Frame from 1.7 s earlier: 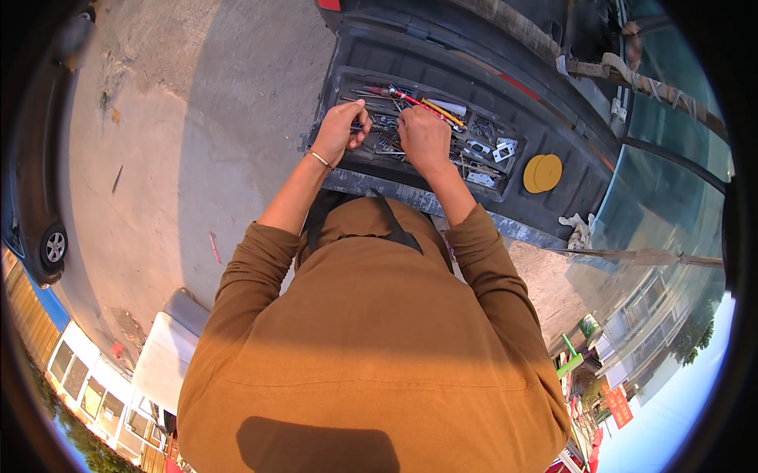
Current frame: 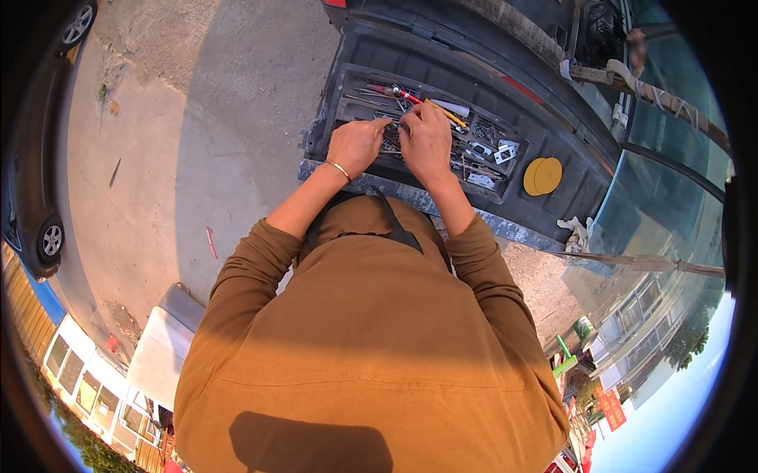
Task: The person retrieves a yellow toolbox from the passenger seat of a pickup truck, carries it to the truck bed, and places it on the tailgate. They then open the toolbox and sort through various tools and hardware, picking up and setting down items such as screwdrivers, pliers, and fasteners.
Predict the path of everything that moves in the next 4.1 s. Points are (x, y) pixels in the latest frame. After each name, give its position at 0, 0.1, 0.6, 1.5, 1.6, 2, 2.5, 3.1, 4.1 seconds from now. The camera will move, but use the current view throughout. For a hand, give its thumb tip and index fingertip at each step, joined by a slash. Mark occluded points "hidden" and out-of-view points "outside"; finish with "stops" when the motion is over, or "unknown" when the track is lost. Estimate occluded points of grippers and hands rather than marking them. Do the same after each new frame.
left hand: (382, 131)/(388, 122) (383, 130)/(387, 122) (374, 130)/(378, 123) (373, 126)/(373, 122) (372, 127)/(372, 122) (365, 127)/(372, 140) (347, 117)/(368, 133) (361, 133)/(362, 144) (383, 140)/(372, 137)
right hand: (403, 129)/(405, 123) (400, 130)/(402, 124) (398, 131)/(397, 123) (379, 124)/(385, 122) (381, 124)/(384, 123) (383, 139)/(388, 138) (425, 129)/(428, 126) (392, 144)/(396, 140) (458, 147)/(459, 150)

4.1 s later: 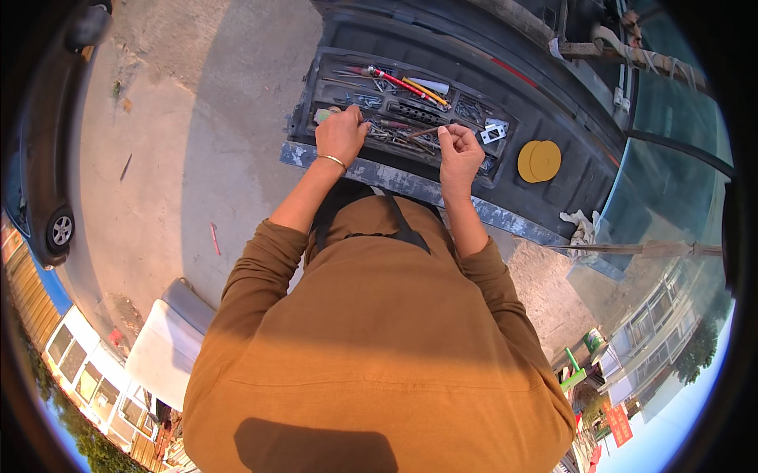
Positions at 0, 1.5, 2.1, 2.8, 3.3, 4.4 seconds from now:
left hand: (368, 125)/(357, 122) (333, 112)/(338, 123) (365, 117)/(367, 120) (375, 124)/(370, 121) (361, 121)/(358, 120) (356, 121)/(360, 114)
right hand: (442, 127)/(443, 131) (400, 141)/(402, 134) (398, 142)/(399, 128) (406, 140)/(411, 129) (404, 140)/(408, 129) (391, 145)/(398, 135)

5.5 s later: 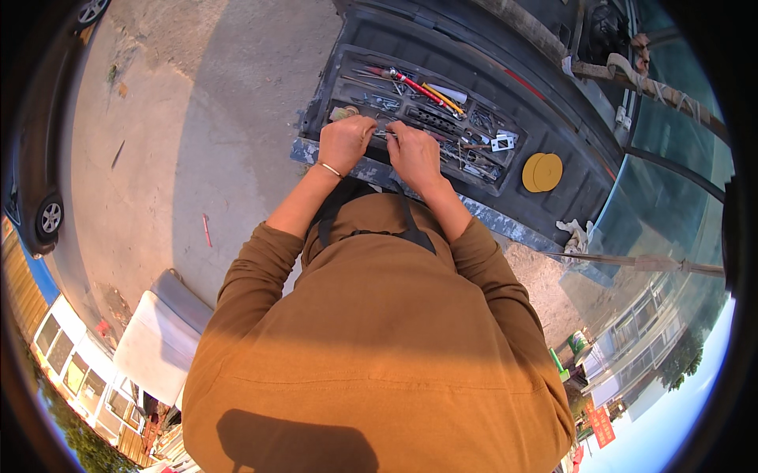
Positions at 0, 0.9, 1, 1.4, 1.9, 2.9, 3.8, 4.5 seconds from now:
handful of screws: hidden hidden (323, 132) (324, 136) (330, 135) (342, 127) hidden hidden
left hand: (373, 128)/(372, 125) (340, 110)/(341, 123) (325, 108)/(329, 125) (323, 107)/(326, 130) (331, 108)/(333, 130) (347, 98)/(355, 116) (389, 127)/(395, 145) (389, 130)/(396, 149)
right hand: (388, 135)/(390, 129) (388, 133)/(395, 134) (385, 130)/(392, 131) (372, 122)/(374, 121) (371, 125)/(369, 122) (411, 146)/(416, 149) (458, 137)/(465, 127) (434, 134)/(446, 113)

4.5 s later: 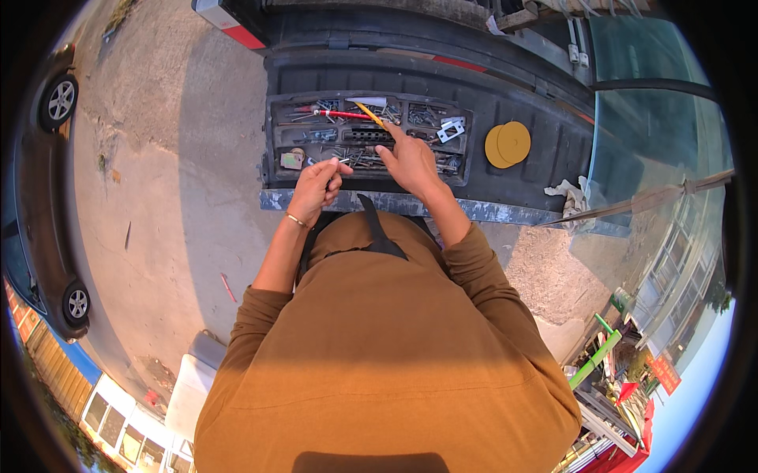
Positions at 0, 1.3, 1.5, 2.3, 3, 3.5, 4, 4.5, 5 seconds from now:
left hand: (335, 159)/(349, 174) (340, 174)/(346, 158) (339, 170)/(344, 153) (336, 177)/(346, 162) (349, 176)/(359, 161) (350, 179)/(360, 165) stops
right hand: (381, 147)/(388, 122) (400, 165)/(405, 161) (411, 167)/(415, 163) (404, 122)/(408, 118) (429, 164)/(428, 151) (445, 173)/(450, 171) (432, 190)/(434, 188) (443, 167)/(448, 164) (441, 169)/(442, 161)

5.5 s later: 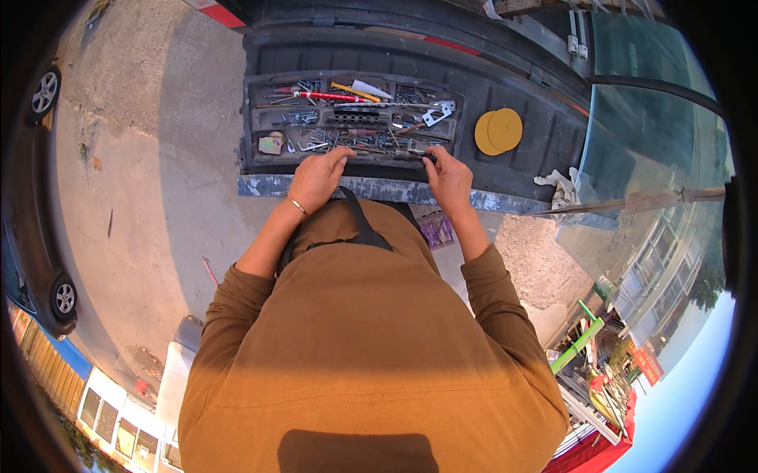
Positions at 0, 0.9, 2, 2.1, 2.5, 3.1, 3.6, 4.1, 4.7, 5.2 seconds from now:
left hand: (344, 159)/(353, 151) (372, 161)/(388, 144) (388, 145)/(390, 170) (389, 146)/(391, 172) (379, 153)/(377, 177) (378, 151)/(377, 174) unknown
right hand: (427, 160)/(430, 153) (434, 127)/(438, 118) (405, 159)/(411, 159) (405, 156)/(411, 156) (427, 149)/(432, 148) (407, 142)/(415, 143) (408, 139)/(416, 142) (394, 155)/(401, 156) (409, 153)/(413, 148) (421, 164)/(423, 155)

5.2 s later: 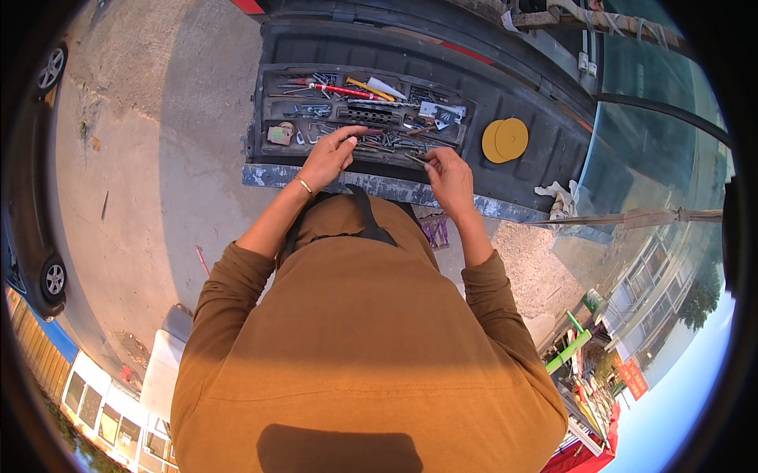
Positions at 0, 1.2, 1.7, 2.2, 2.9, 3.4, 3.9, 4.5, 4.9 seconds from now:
left hand: (357, 138)/(368, 130) (344, 149)/(356, 132) (343, 150)/(348, 135) (346, 148)/(348, 143) (358, 162)/(372, 141) (367, 163)/(376, 143) (363, 162)/(372, 144) (360, 152)/(362, 165) (355, 153)/(360, 170)
right hand: (427, 166)/(431, 157) (390, 148)/(385, 136) (385, 147)/(385, 139) (391, 147)/(396, 142) (389, 148)/(388, 140) (392, 146)/(393, 142) (391, 144)/(393, 141) (385, 139)/(391, 142) (385, 139)/(390, 142)

